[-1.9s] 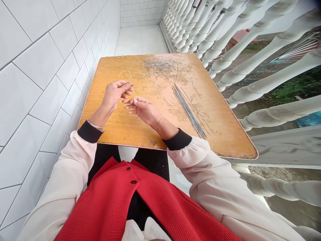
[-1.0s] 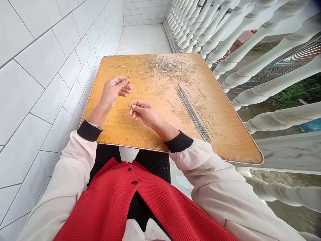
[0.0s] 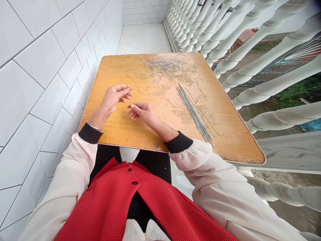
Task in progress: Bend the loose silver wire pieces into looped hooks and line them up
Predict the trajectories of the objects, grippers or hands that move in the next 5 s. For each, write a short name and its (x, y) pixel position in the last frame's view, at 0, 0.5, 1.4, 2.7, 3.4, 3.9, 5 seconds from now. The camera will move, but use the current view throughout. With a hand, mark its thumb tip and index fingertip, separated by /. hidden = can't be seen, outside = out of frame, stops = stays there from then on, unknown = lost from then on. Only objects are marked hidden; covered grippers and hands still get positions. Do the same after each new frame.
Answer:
thin silver wire piece: (129, 95) (137, 103) (142, 105) (129, 90) (122, 82) (127, 82) (123, 84)
left hand: (132, 87)/(131, 91) (136, 96)/(137, 98) (141, 107)/(140, 109) (131, 87)/(131, 92) (124, 81)/(124, 88) (130, 85)/(130, 91) (124, 83)/(125, 88)
right hand: (126, 104)/(128, 110) (135, 102)/(136, 104) (138, 99)/(142, 105) (131, 103)/(134, 108) (131, 113)/(126, 110) (129, 106)/(129, 106) (131, 114)/(126, 115)

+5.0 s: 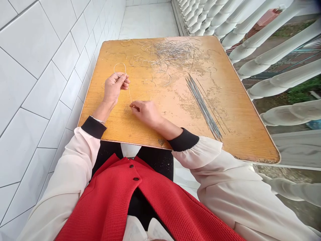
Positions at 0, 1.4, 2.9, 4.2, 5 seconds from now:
thin silver wire piece: (126, 74) (136, 87) (138, 90) (137, 87) (138, 87)
left hand: (127, 73)/(127, 79) (134, 82)/(133, 83) (133, 83)/(132, 84) (133, 80)/(132, 80) (134, 83)/(135, 87)
right hand: (134, 108)/(128, 109) (137, 79)/(140, 86) (140, 80)/(143, 83) (138, 85)/(141, 90) (139, 88)/(140, 91)

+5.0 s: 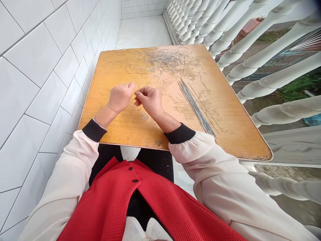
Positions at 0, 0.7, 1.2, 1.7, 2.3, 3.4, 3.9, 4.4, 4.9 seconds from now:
thin silver wire piece: (134, 92) (133, 92) (135, 92) (132, 96) (131, 96) (120, 93) (121, 91) (123, 91) (121, 90)
left hand: (130, 89)/(131, 92) (129, 87)/(130, 90) (133, 88)/(131, 94) (127, 87)/(128, 89) (126, 91)/(126, 94) (123, 88)/(121, 92) (122, 89)/(123, 96) (124, 87)/(125, 94) (117, 88)/(117, 90)
right hand: (136, 93)/(136, 96) (135, 94)/(137, 97) (135, 93)/(136, 97) (131, 93)/(136, 91) (132, 90)/(135, 92) (131, 90)/(130, 92) (129, 91)/(127, 90) (128, 88)/(126, 88) (137, 99)/(133, 102)

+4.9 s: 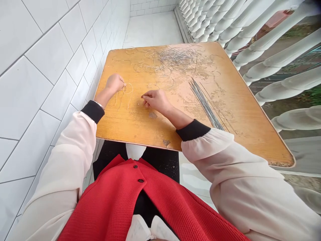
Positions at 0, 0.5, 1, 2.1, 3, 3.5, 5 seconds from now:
thin silver wire piece: (130, 88) (135, 85) (139, 85) (131, 88) (131, 88) hidden hidden
thin silver wire piece: hidden hidden hidden hidden (155, 92) (152, 84) (149, 92)
left hand: (124, 86)/(124, 88) (128, 84)/(128, 87) (129, 84)/(129, 87) (121, 89)/(126, 90) (149, 92)/(152, 92) (145, 82)/(147, 83) (144, 84)/(144, 86)
right hand: (144, 98)/(140, 100) (140, 99)/(137, 98) (135, 100)/(135, 102) (154, 95)/(151, 96) (156, 92)/(155, 94) (156, 92)/(157, 96) (150, 97)/(154, 101)

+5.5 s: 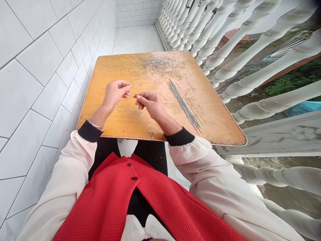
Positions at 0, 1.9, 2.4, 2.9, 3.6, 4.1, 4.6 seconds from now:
left hand: (131, 87)/(131, 88) (127, 94)/(124, 96) (128, 95)/(127, 99) (134, 92)/(133, 89) (133, 91)/(131, 97) (133, 88)/(133, 95) (130, 91)/(130, 96)
right hand: (132, 95)/(135, 99) (132, 97)/(134, 103) (135, 90)/(135, 98) (135, 87)/(138, 95) (136, 90)/(142, 93) (135, 95)/(139, 93) (136, 96)/(136, 97)

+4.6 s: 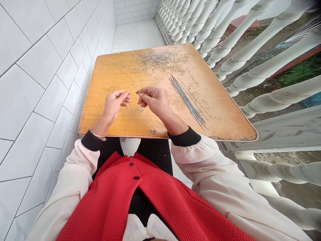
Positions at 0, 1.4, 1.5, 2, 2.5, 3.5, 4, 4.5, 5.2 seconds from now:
left hand: (130, 90)/(130, 94) (128, 95)/(132, 93) (126, 94)/(131, 93) (128, 94)/(130, 93) (130, 93)/(134, 94) (126, 88)/(128, 87) (127, 95)/(126, 92) (134, 90)/(131, 96) (135, 87)/(132, 96)
right hand: (136, 94)/(136, 95) (136, 98)/(138, 102) (137, 99)/(138, 103) (134, 100)/(136, 104) (136, 94)/(131, 92) (127, 99)/(132, 102) (132, 98)/(133, 101) (133, 96)/(130, 101) (135, 94)/(136, 101)

